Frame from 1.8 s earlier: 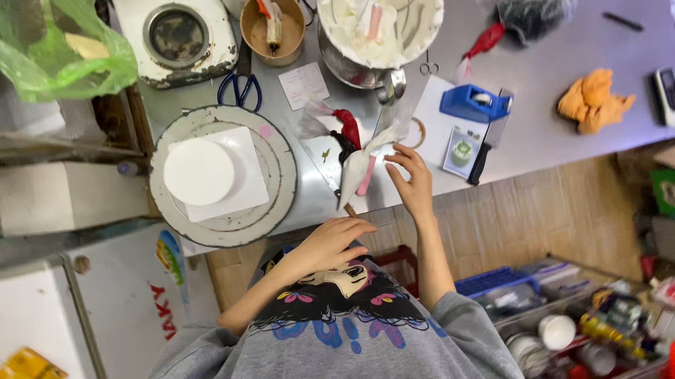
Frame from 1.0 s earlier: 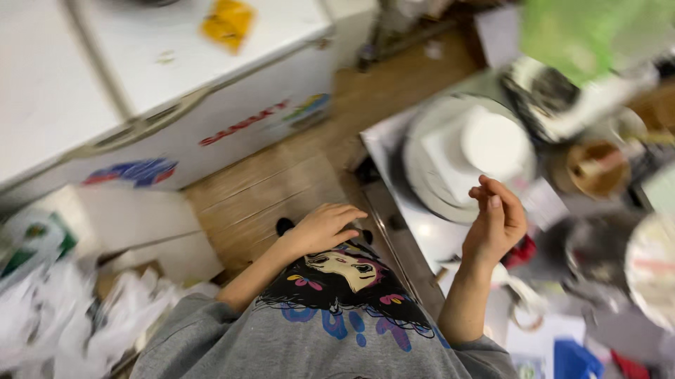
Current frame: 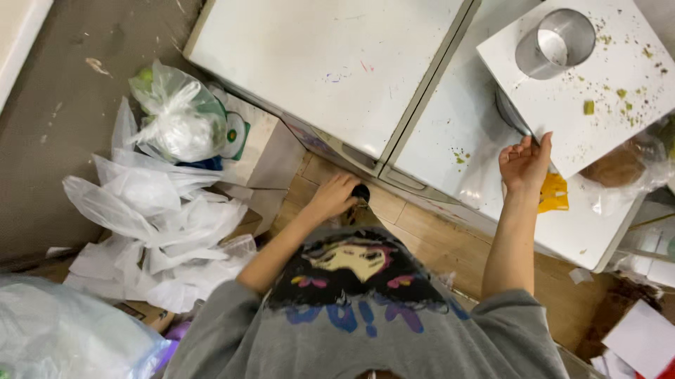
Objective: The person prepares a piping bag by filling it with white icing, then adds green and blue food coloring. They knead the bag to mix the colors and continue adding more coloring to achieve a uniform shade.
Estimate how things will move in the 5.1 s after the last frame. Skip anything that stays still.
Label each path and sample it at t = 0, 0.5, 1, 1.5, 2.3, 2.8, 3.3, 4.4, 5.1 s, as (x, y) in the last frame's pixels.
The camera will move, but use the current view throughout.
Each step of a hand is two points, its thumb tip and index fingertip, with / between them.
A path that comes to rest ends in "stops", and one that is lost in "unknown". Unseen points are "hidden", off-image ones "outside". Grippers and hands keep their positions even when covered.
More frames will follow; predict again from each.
white chest freezer lid: (322, 63) (332, 54) outside outside outside outside outside hidden hidden
square white cake board with crumbs: (585, 79) (586, 7) (0, 316) stops
pile of translucent white plastic bags: (158, 221) (158, 221) (158, 221) (158, 221) (158, 221) (166, 191) (164, 197) (162, 202) (137, 207)
left hand: (356, 201)/(359, 179) (365, 170)/(367, 167) (444, 67)/(461, 26) (320, 91)/(310, 73) (163, 227)/(147, 230) (197, 218)/(184, 188) (189, 229)/(190, 226) (239, 211)/(235, 202) (175, 205)/(158, 192)
right hand: (557, 126)/(535, 132) (602, 139)/(570, 152) (446, 156)/(438, 149) (394, 131)/(387, 121) (232, 172)/(215, 170) (225, 195)/(212, 190) (221, 203)/(209, 199) (218, 155)/(212, 149) (219, 192)/(212, 186)

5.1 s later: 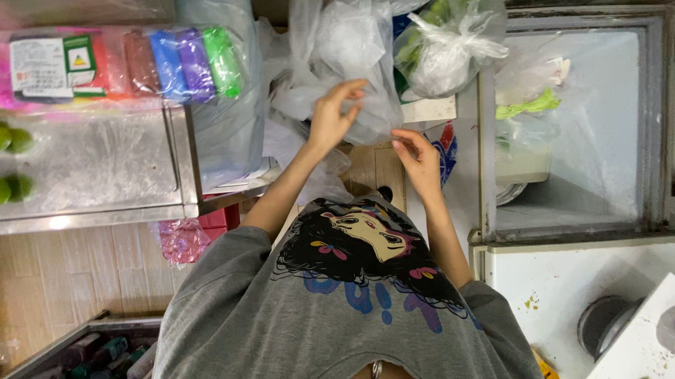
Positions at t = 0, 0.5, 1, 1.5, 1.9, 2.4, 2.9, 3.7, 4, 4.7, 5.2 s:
pile of translucent white plastic bags: (337, 74) (334, 83) (340, 79) (337, 78) (345, 81) (432, 182) stops
left hand: (356, 108)/(363, 86) (316, 169)/(326, 159) (306, 92)/(294, 80) (345, 113)/(325, 111) (361, 121)/(325, 90) (448, 245)/(460, 226) outside outside outside outside outside
right hand: (395, 144)/(394, 133) (375, 155)/(372, 145) (389, 154)/(385, 146) (385, 114)/(392, 94) (397, 89)/(398, 93) (459, 251)/(467, 238) outside outside outside outside outside

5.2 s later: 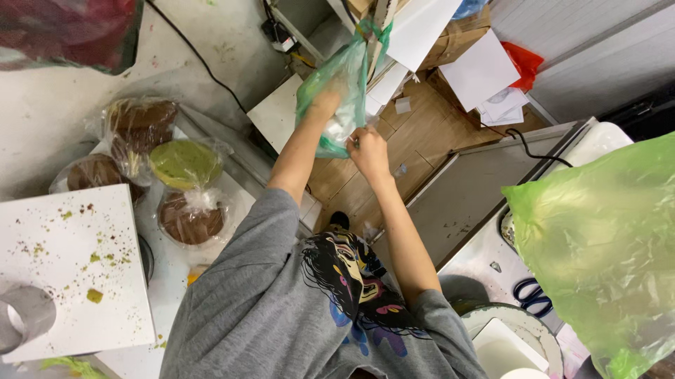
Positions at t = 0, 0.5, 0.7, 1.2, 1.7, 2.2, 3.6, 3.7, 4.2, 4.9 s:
clear piping bag: hidden (347, 110) (352, 115) (315, 175) (293, 306) (330, 348) outside outside outside outside
teal plastic bag: (337, 95) (337, 102) (337, 88) (320, 167) stops
left hand: (350, 92)/(343, 85) (369, 107)/(353, 101) (368, 106)/(350, 111) (253, 181)/(270, 189) (273, 263)/(262, 270) (320, 348)/(326, 338) outside outside outside outside
right hand: (340, 131)/(346, 127) (338, 133)/(343, 128) (334, 141)/(345, 119) (349, 189)/(356, 160) (316, 320)/(322, 309) outside/(359, 369) outside outside outside outside

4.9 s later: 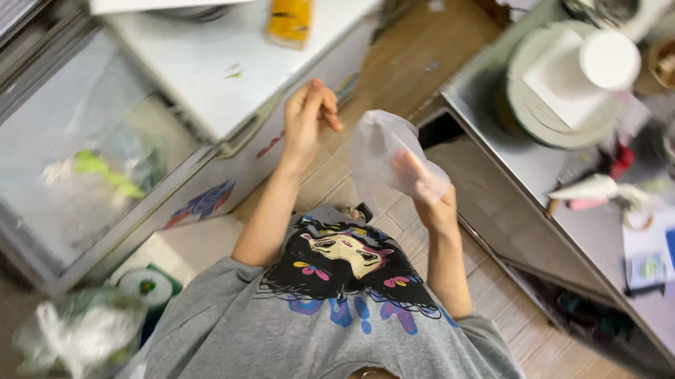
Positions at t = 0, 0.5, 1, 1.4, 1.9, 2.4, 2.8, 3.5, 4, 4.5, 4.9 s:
piping bag full of white icing: (591, 189) (591, 189) (591, 189) (591, 189) (602, 206) (621, 275) (586, 255) (639, 246) (425, 133) (207, 63) (122, 108)
clear piping bag: (392, 158) (468, 227) (508, 221) (507, 217) (496, 208) (541, 218) (560, 214) (513, 187) (299, 120) (122, 203) (102, 221)
left hand: (322, 88)/(334, 110) (475, 227)/(495, 210) (462, 272)/(536, 252) (485, 235)/(517, 206) (477, 230)/(501, 193) (516, 246)/(563, 214) (524, 240)/(564, 208) (497, 210)/(510, 164) (265, 121)/(257, 107) (102, 223)/(78, 218) (77, 257)/(65, 267)
right hand: (421, 188)/(406, 161) (474, 271)/(462, 255) (459, 256)/(456, 239) (618, 208)/(617, 205) (615, 195)/(613, 200) outside/(665, 283) (635, 279)/(590, 270) outside (503, 119)/(460, 126) (172, 52)/(200, 77) (77, 110)/(63, 80)

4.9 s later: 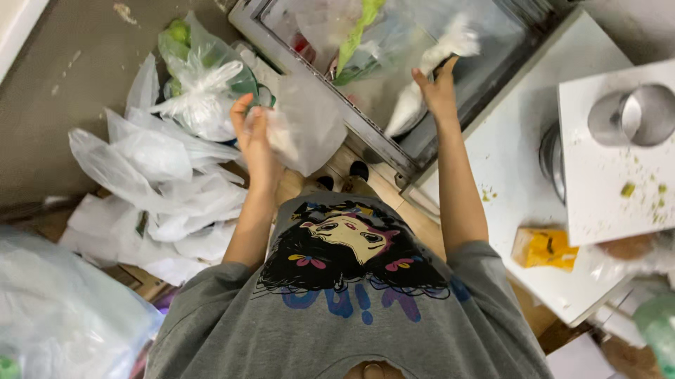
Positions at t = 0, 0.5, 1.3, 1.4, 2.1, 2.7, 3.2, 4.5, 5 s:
clear piping bag: (301, 124) (359, 87) (376, 106) (382, 93) (281, 105) (203, 337) outside outside outside
left hand: (261, 111)/(249, 98) (303, 121)/(302, 92) (365, 157)/(366, 138) (353, 133)/(353, 113) (277, 140)/(276, 134) (244, 358)/(222, 345) outside outside outside
right hand: (413, 64)/(444, 42) (363, 113)/(362, 106) (404, 88)/(387, 70) (411, 83)/(386, 75) (330, 111)/(312, 77) (217, 311)/(194, 302) outside outside outside

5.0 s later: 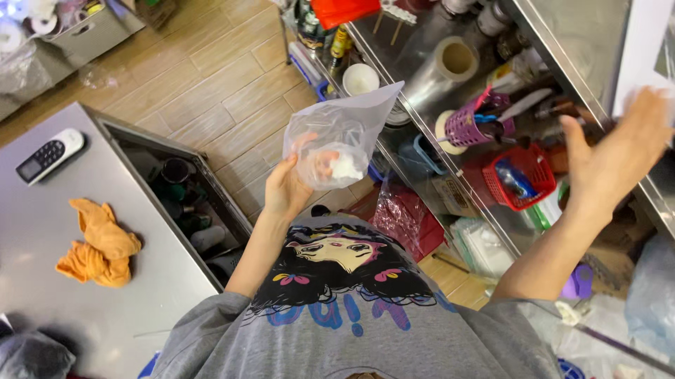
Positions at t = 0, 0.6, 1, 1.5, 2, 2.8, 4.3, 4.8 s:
clear piping bag: (337, 142) (343, 152) (338, 132) (219, 95) (101, 192) outside (142, 47) outside
paper sheets with printed cake photo: (646, 53) (652, 110) (400, 185) (285, 159) (229, 233) (125, 342) (108, 231) hidden
left hand: (292, 156)/(314, 135) (305, 159)/(323, 141) (310, 157)/(335, 131) (171, 177)/(217, 114) (74, 261)/(62, 200) outside (110, 93)/(124, 62) outside
right hand: (564, 129)/(630, 100) (640, 144)/(652, 147) (456, 169)/(472, 176) (356, 120)/(340, 105) (266, 213)/(258, 210) (165, 321)/(153, 311) (267, 122)/(267, 124) (264, 60)/(266, 63)

